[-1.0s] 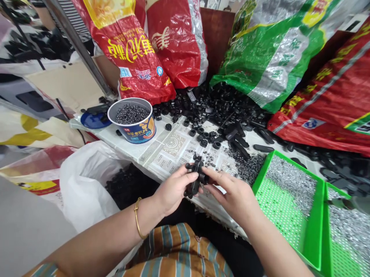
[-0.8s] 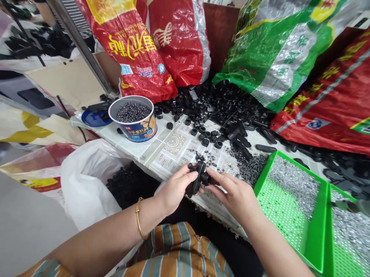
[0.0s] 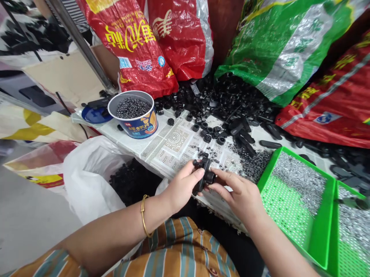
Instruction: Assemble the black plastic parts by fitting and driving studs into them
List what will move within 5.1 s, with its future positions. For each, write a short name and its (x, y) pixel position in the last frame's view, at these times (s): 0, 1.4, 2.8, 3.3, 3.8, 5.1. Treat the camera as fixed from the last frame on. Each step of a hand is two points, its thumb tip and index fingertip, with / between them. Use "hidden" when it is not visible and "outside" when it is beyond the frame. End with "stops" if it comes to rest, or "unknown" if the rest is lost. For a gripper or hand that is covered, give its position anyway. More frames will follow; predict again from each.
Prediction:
black plastic assembly with round hub: (204, 174) (203, 175) (207, 176) (218, 181) (270, 216) (293, 236)
grey electric screwdriver: (361, 204) (361, 204) (361, 204) (361, 204) outside hidden
left hand: (204, 169)/(208, 167) (208, 176)/(209, 169) (209, 176)/(211, 169) (223, 182)/(224, 182) (277, 211)/(273, 212) (301, 232)/(295, 234)
right hand: (213, 185)/(213, 171) (213, 188)/(211, 172) (214, 182)/(218, 186) (220, 191)/(226, 190) outside unknown

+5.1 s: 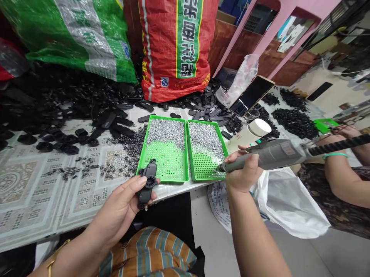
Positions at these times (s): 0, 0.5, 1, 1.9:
black plastic assembly with round hub: (148, 184) (146, 183) (141, 183) (140, 184)
grey electric screwdriver: (267, 156) (250, 163) (179, 165) (171, 170)
right hand: (255, 155)/(243, 149) (300, 158)/(244, 143) (211, 153)/(173, 145) (195, 169)/(165, 153)

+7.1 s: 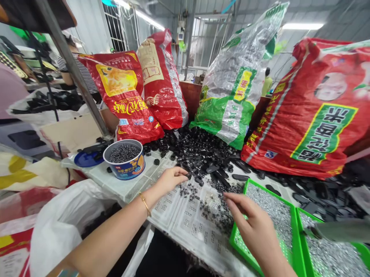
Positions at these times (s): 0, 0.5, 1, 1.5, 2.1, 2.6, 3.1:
narrow black plastic part with knobs: (188, 176) (188, 186) (192, 187) (182, 195) (189, 210) (164, 207) (155, 210)
left hand: (189, 179)/(189, 175) (185, 194)/(188, 187) (191, 199)/(191, 194) (187, 190)/(184, 190) (181, 200)/(178, 194) (168, 197)/(171, 199) (161, 196)/(166, 194)
right hand: (229, 202)/(224, 195) (198, 186)/(198, 178) (198, 194)/(197, 183) (207, 173)/(219, 157) (191, 217)/(194, 212) (172, 217)/(168, 203) (183, 182)/(182, 183)

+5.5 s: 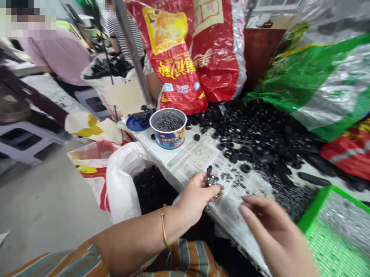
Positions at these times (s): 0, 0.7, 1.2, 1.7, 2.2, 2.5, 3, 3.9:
narrow black plastic part with knobs: (210, 185) (228, 192) (220, 192) (222, 200) (221, 203) stops
left hand: (223, 188)/(216, 179) (234, 204)/(237, 196) (222, 184)/(221, 186) (224, 192)/(224, 192) (227, 194)/(229, 195) (225, 194)/(226, 196) stops

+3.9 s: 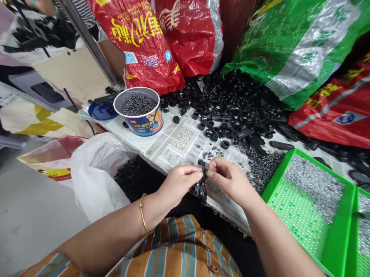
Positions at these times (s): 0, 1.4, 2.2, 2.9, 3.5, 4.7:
narrow black plastic part with knobs: (201, 183) (199, 163) (197, 161) (204, 167) stops
left hand: (204, 174)/(206, 172) (200, 164)/(200, 164) (200, 163)/(200, 162) (206, 169)/(206, 168) (204, 169)/(207, 165) (208, 176)/(209, 171)
right hand: (207, 172)/(212, 175) (224, 159)/(222, 159) (219, 154)/(219, 156) (213, 171)/(213, 177) (210, 171)/(213, 179) (210, 176)/(214, 182)

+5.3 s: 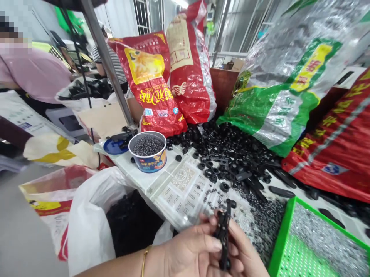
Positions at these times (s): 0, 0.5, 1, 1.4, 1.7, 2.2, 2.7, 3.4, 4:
narrow black plastic part with knobs: (224, 233) (231, 234) (239, 234) (237, 236) (228, 244) (226, 240) (224, 239) (222, 233) (221, 230)
black plastic housing half: hidden (198, 141) (196, 150) (216, 214) (212, 214) (210, 230) (211, 232) (211, 229) (212, 227)
left hand: (221, 249)/(232, 245) (201, 144)/(202, 143) (198, 154)/(199, 151) (216, 215)/(216, 208) (211, 212)/(214, 208) (214, 221)/(216, 220) (217, 227)/(217, 220) (216, 221)/(217, 220) (218, 219)/(219, 218)

